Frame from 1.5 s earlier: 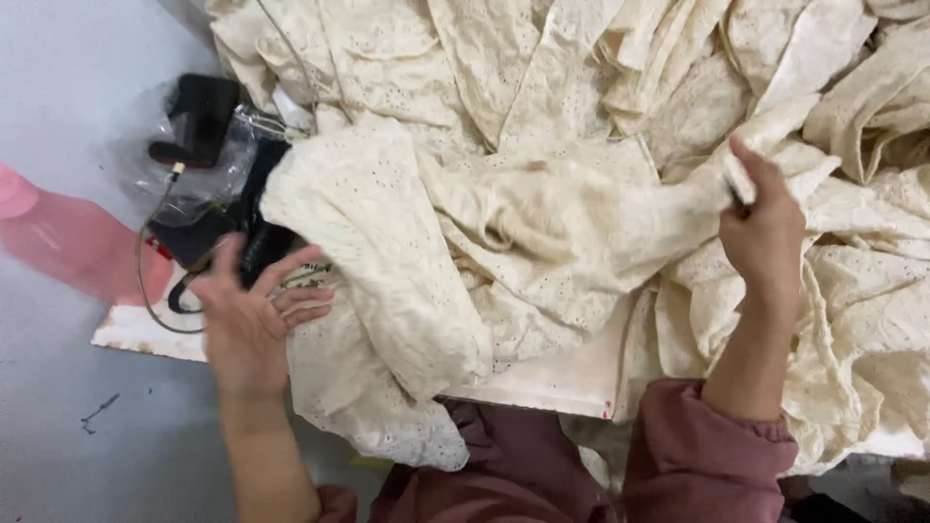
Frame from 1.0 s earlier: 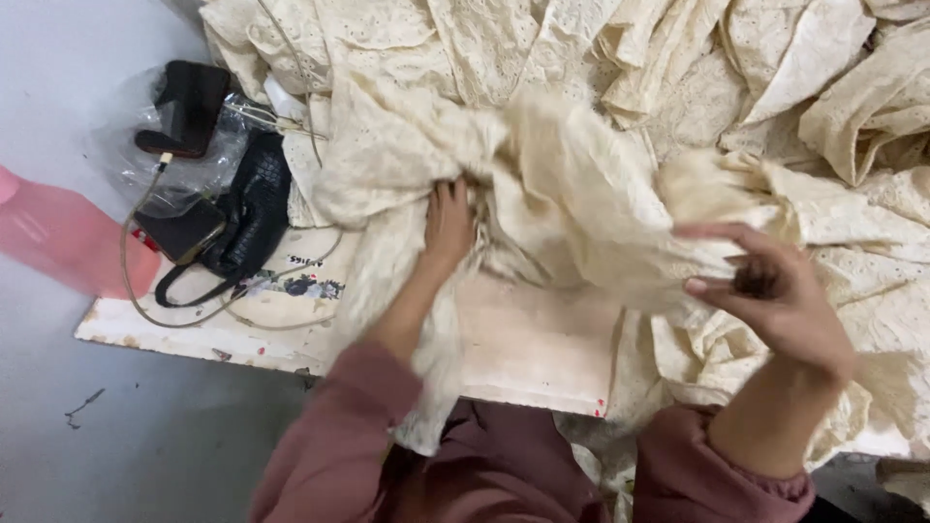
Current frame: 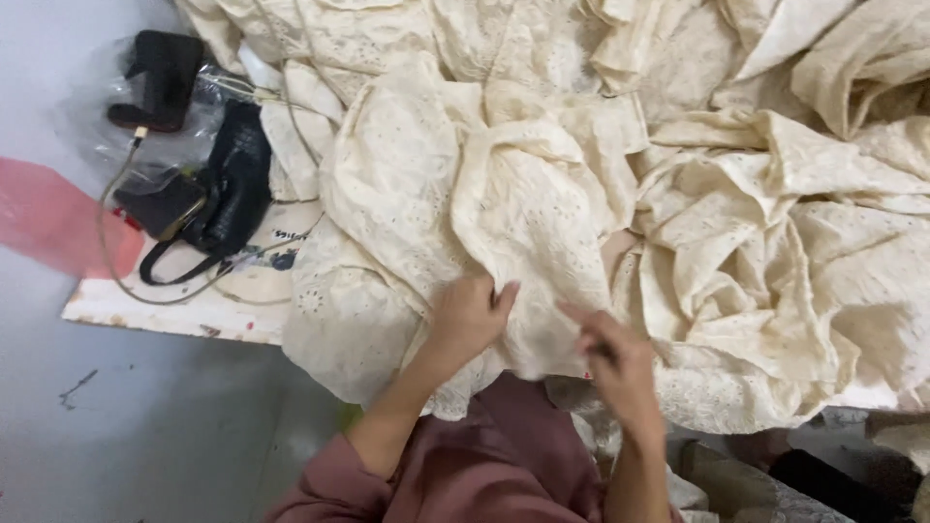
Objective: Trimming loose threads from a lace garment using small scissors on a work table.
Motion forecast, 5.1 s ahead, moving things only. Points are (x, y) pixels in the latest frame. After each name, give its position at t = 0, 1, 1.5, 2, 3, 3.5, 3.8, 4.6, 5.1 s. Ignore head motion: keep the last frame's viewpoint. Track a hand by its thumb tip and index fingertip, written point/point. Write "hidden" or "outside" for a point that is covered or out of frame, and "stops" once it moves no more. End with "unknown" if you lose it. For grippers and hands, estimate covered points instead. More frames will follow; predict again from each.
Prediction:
small black thread snips: (606, 350) (643, 376) (673, 358) (691, 350) (731, 305) (768, 353) (667, 389) (621, 343) (620, 377)
left hand: (517, 293)/(494, 314) (549, 336)/(545, 307) (539, 293)/(549, 310) (546, 288)/(543, 326) (521, 299)/(547, 274) (514, 298)/(506, 251) (546, 317)/(503, 248) (529, 315)/(460, 246) (538, 322)/(469, 255)
right hand: (559, 347)/(567, 319) (587, 343)/(599, 331) (635, 326)/(645, 331) (623, 322)/(638, 329) (690, 292)/(704, 249) (730, 315)/(737, 320) (586, 334)/(608, 330) (600, 352)/(622, 325) (600, 360)/(610, 325)

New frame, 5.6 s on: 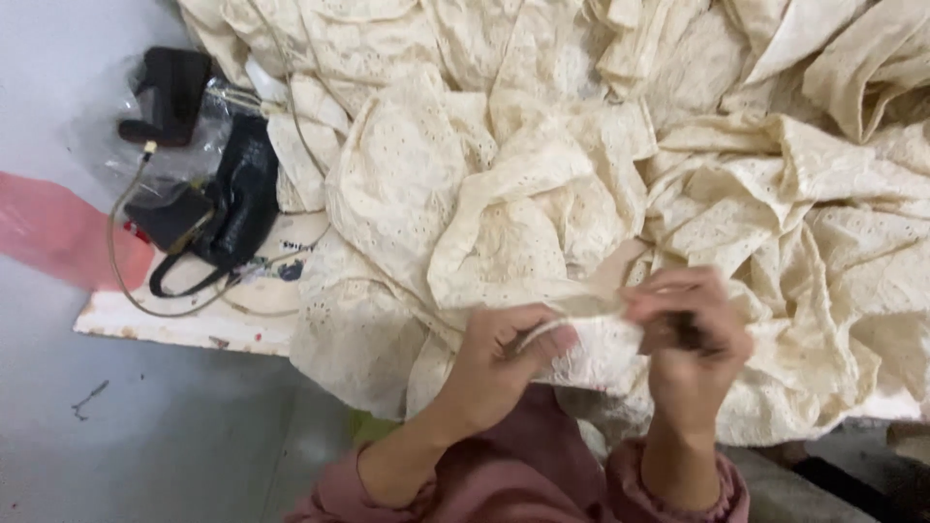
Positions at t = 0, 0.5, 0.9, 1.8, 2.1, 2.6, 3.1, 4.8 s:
small black thread snips: (686, 331) (678, 372) (762, 454) (656, 369) (640, 360) (643, 389) (727, 454) (724, 481)
left hand: (576, 331)/(571, 356) (590, 343)/(595, 340) (576, 334)/(581, 332) (580, 344)/(586, 342) (585, 346)/(587, 346) (609, 377)/(602, 342) (594, 352)/(595, 334) (596, 351)/(608, 343)
right hand: (633, 316)/(634, 320) (614, 345)/(617, 332) (685, 428)/(678, 422) (636, 377)/(658, 361) (620, 371)/(632, 352) (609, 359)/(620, 346) (648, 446)/(663, 405) (727, 415)/(744, 398)

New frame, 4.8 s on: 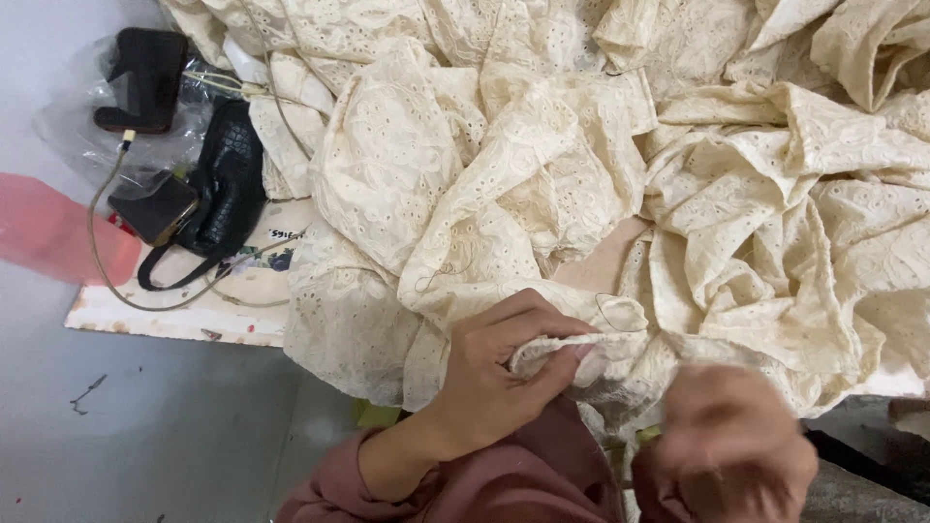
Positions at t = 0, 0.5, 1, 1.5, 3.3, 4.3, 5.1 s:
small black thread snips: (715, 472) (654, 354) (645, 397) (645, 363) (825, 376) (650, 432) (776, 448)
left hand: (583, 342)/(595, 333) (590, 351)/(594, 339) (591, 361)/(602, 349) (572, 340)/(601, 345) (558, 355)/(598, 343) (546, 356)/(521, 413) (537, 357)/(530, 339)
right hand: (718, 404)/(736, 386) (624, 364)/(637, 347) (609, 387)/(641, 356) (611, 341)/(610, 332) (759, 332)/(718, 356) (613, 394)/(607, 392) (695, 423)/(673, 431)

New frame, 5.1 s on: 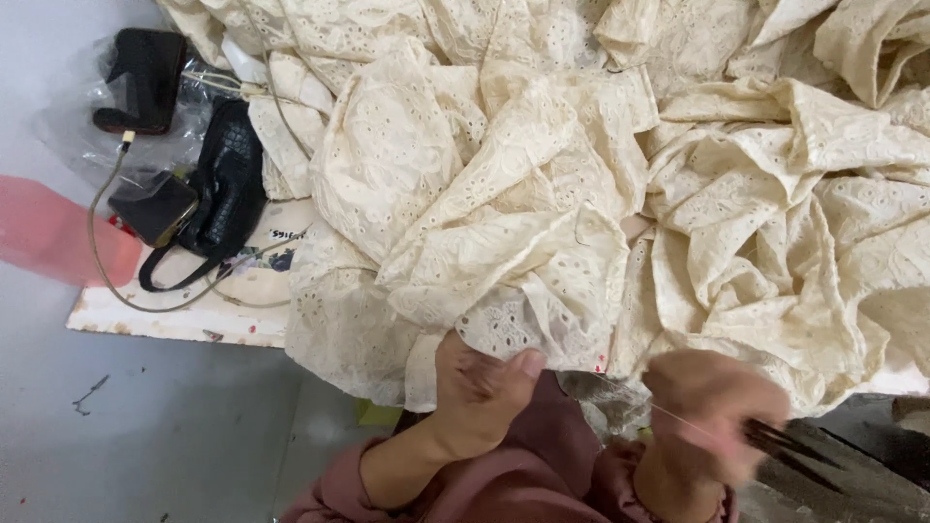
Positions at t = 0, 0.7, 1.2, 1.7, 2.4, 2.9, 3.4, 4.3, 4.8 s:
small black thread snips: (777, 446) (643, 377) (649, 395) (692, 367) (662, 367) (706, 379) (758, 385) (809, 281) (721, 337)
left hand: (539, 355)/(532, 337) (554, 360)/(519, 379) (564, 375)/(550, 337) (560, 343)/(533, 281) (583, 343)/(584, 320) (575, 345)/(561, 349) (519, 360)/(471, 359) (462, 331)/(465, 366) (518, 343)/(516, 346)
right hand: (696, 421)/(675, 430) (605, 381)/(642, 369) (617, 400)/(649, 388) (637, 358)/(628, 366) (619, 336)/(624, 330) (689, 351)/(674, 367) (688, 372)/(681, 361) (780, 261)/(788, 237) (686, 303)/(684, 300)

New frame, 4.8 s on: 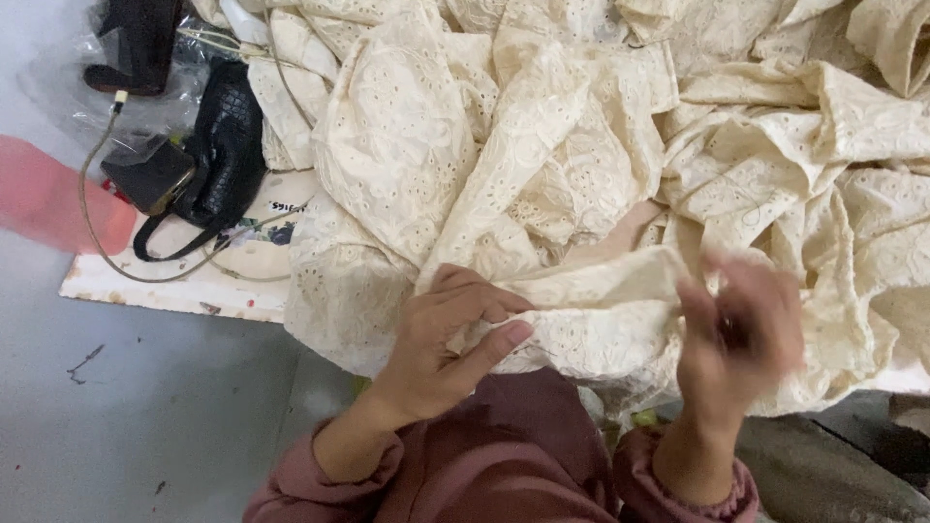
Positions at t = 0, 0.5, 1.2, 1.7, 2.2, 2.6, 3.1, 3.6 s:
cream lace garment: (480, 211) (480, 215) (485, 211) (500, 213) (500, 217) (471, 226) (475, 214) (481, 204)
small black thread snips: (735, 331) (789, 388) (722, 394) (692, 374) (659, 350) (629, 329) (695, 302) (619, 297)
left hand: (525, 333)/(523, 335) (540, 309)/(528, 330) (464, 340)/(474, 370) (485, 294)/(416, 213) (493, 335)/(490, 321) (462, 272)/(428, 310) (486, 302)/(490, 297) (556, 328)/(540, 331)
right hand: (699, 295)/(698, 292) (779, 397)/(689, 314) (730, 394)/(726, 348) unknown

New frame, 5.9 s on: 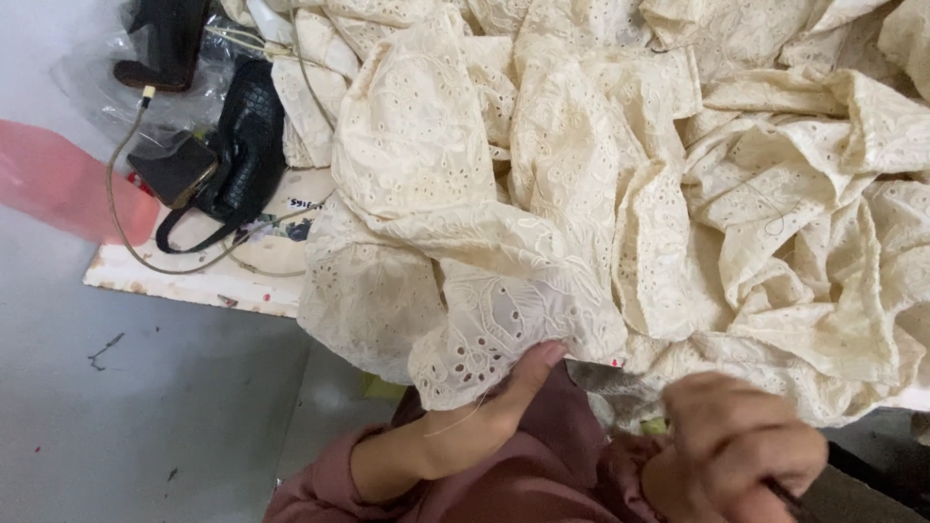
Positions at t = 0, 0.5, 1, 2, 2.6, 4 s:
small black thread snips: (785, 497) (628, 424) (801, 467) (641, 361) (637, 361) (729, 436)
left hand: (487, 341)/(543, 326) (555, 396)/(586, 352) (515, 394)/(524, 361) (516, 366)/(557, 330) (519, 369)/(544, 338) (556, 350)/(575, 330)
right hand: (740, 481)/(708, 480) (577, 387)/(574, 366) (713, 396)/(739, 438) (618, 369)/(646, 353) (615, 359)/(637, 358) (710, 355)/(712, 387)

